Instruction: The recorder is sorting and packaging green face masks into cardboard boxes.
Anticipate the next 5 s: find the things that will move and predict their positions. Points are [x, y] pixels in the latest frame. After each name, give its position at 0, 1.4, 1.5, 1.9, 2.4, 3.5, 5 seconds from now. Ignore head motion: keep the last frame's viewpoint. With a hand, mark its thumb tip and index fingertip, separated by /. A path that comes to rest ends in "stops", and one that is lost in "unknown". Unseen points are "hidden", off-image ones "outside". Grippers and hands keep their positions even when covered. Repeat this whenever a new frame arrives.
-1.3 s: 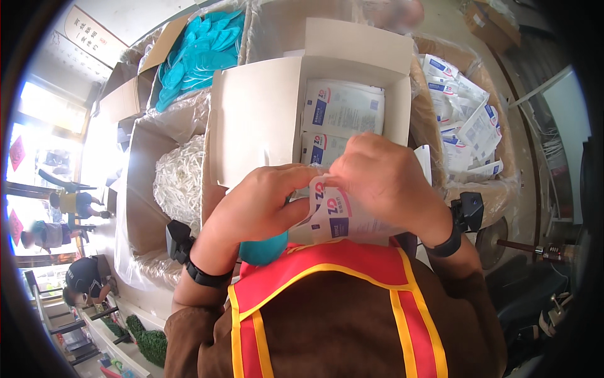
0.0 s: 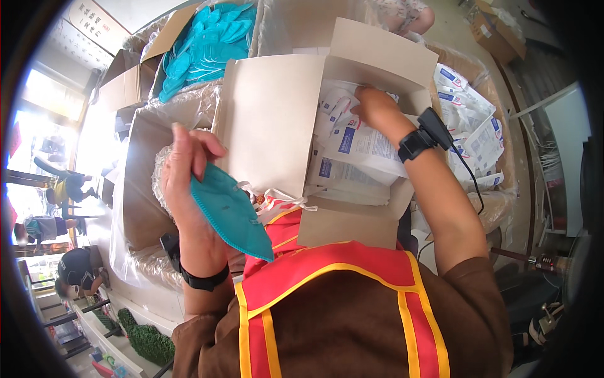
stack of teal face masks: [231, 213] [268, 197] [271, 196] [299, 244] [298, 234] [273, 168] [304, 217]
white printed mask pouch: [363, 146] [391, 230] [392, 230] [393, 237] [389, 228] [467, 161] hidden
white printed mask pouch: [338, 102] [359, 207] [360, 206] [354, 219] [348, 194] [474, 131] hidden
white printed mask pouch: hidden [370, 156] [370, 156] [370, 156] [370, 156] [370, 156] [361, 180]
left hand: [169, 129]/[195, 170] [284, 140]/[277, 135] [289, 144]/[286, 137] [334, 202]/[345, 183] [316, 186]/[324, 174] [240, 141]/[236, 125] [334, 161]/[327, 157]
right hand: [357, 108]/[360, 101] [389, 194]/[393, 191] [387, 191]/[393, 187] [371, 187]/[375, 181] [369, 177]/[372, 165] [496, 138]/[505, 136] [358, 171]/[359, 155]

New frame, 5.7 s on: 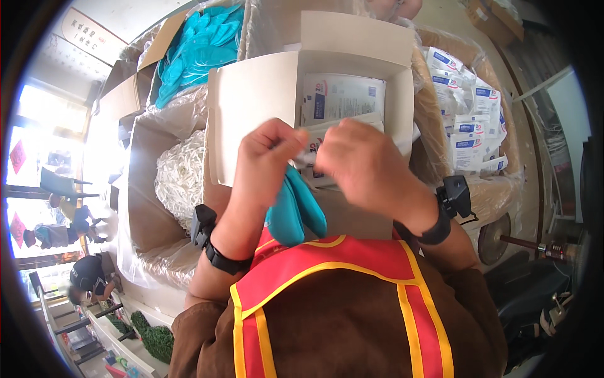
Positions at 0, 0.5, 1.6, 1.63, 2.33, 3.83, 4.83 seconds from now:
stack of teal face masks: [293, 208] [265, 198] [203, 202] [201, 205] [283, 208] [254, 203] [275, 220]
white printed mask pouch: [326, 151] [333, 180] [361, 178] [360, 177] [370, 205] [346, 187] [376, 209]
white printed mask pouch: hidden [333, 148] [314, 153] [315, 153] [320, 165] [285, 179] [315, 177]
left hand: [303, 134]/[298, 143] [277, 144]/[275, 134] [147, 153]/[157, 160] [145, 150]/[158, 161] [312, 156]/[308, 143] [274, 145]/[273, 149] [289, 168]/[292, 159]
right hand: [327, 168]/[333, 167] [357, 167]/[371, 161] [335, 143]/[339, 137] [332, 142]/[335, 136] [338, 151]/[342, 142] [311, 146]/[303, 128] [356, 156]/[359, 153]

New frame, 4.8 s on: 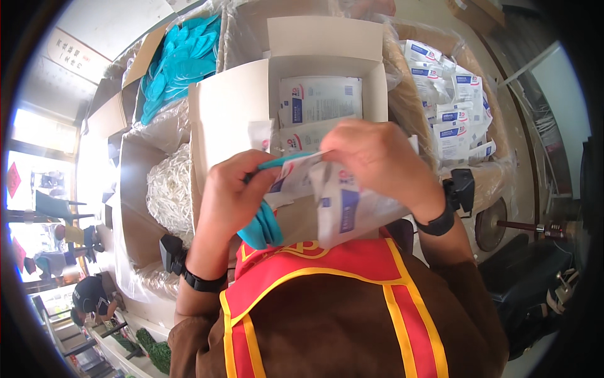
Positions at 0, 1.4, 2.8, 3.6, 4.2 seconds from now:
stack of teal face masks: [261, 225] [255, 192] [270, 214] [256, 237] [218, 173]
white printed mask pouch: hidden [325, 154] [327, 155] [323, 201] [464, 125]
left hand: [270, 173]/[272, 164] [207, 126]/[225, 148] [266, 136]/[265, 154] [278, 197]/[286, 179] [176, 160]/[180, 153]
right hand: [334, 155]/[336, 152] [311, 128]/[307, 120] [299, 198]/[300, 198] [309, 162]/[311, 159] [492, 93]/[488, 92]

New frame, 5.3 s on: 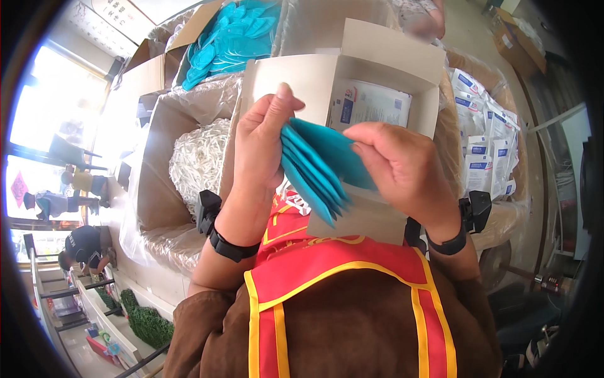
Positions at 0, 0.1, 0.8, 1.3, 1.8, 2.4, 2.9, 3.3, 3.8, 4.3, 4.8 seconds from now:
stack of teal face masks: [318, 168] [316, 166] [359, 182] [359, 167] [341, 138] [209, 81] [299, 144] [332, 205] [343, 217] [350, 225] [353, 231]
left hand: [281, 84]/[300, 106] [280, 83]/[303, 102] [329, 134]/[327, 123] [348, 187]/[323, 114] [338, 195]/[350, 144] [188, 110]/[249, 75] [223, 149]/[287, 106] [312, 208]/[328, 176] [307, 215]/[320, 202] [314, 220]/[324, 209] [318, 224]/[325, 216]
right hand: [358, 148]/[355, 135] [345, 151]/[338, 137] [369, 189]/[359, 119] [372, 183]/[362, 122] [361, 150]/[329, 67] [343, 176]/[337, 184] [347, 186]/[339, 181] [350, 165]/[347, 160] [349, 186]/[340, 171] [366, 190]/[361, 186] [363, 203]/[361, 192]

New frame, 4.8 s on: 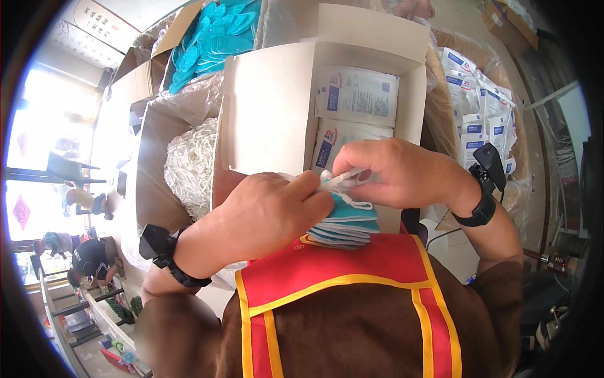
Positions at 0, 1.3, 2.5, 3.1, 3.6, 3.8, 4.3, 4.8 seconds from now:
stack of teal face masks: [343, 220] [346, 214] [256, 190] [317, 214] [323, 212] [324, 215] [331, 223] [289, 209]
left hand: [306, 216]/[312, 206] [311, 212]/[315, 204] [250, 218]/[249, 188] [286, 223]/[297, 196] [289, 219]/[306, 193] [290, 221]/[310, 197] [294, 228]/[317, 201] [261, 214]/[267, 194]
right hand: [350, 190]/[348, 179] [344, 185]/[336, 183] [438, 227]/[446, 225] [344, 193]/[338, 190] [357, 194]/[357, 189] [346, 213]/[351, 203] [346, 214]/[350, 205] [406, 223]/[413, 215]

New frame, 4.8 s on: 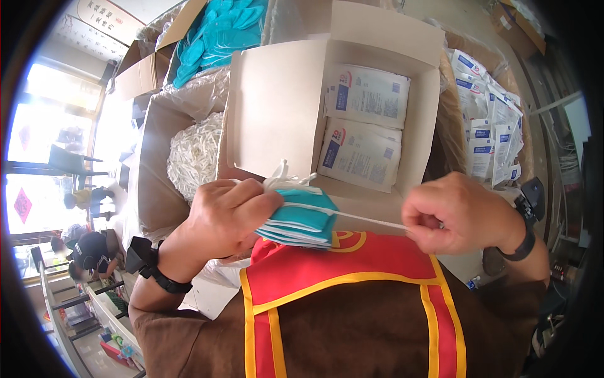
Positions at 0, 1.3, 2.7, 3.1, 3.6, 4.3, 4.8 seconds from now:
stack of teal face masks: [297, 216] [334, 231] [327, 233] [333, 237] [319, 241] [324, 237] [315, 246]
left hand: [267, 218]/[275, 199] [296, 224]/[323, 215] [287, 226]/[307, 219] [294, 227]/[313, 221] [286, 245]/[301, 231] [288, 235]/[312, 227] [274, 245]/[285, 241]
right hand: [414, 232]/[422, 225] [343, 203]/[338, 191] [342, 183]/[329, 172] [334, 206]/[337, 195] [405, 253]/[414, 244] [372, 212]/[360, 203] [448, 250]/[454, 245]

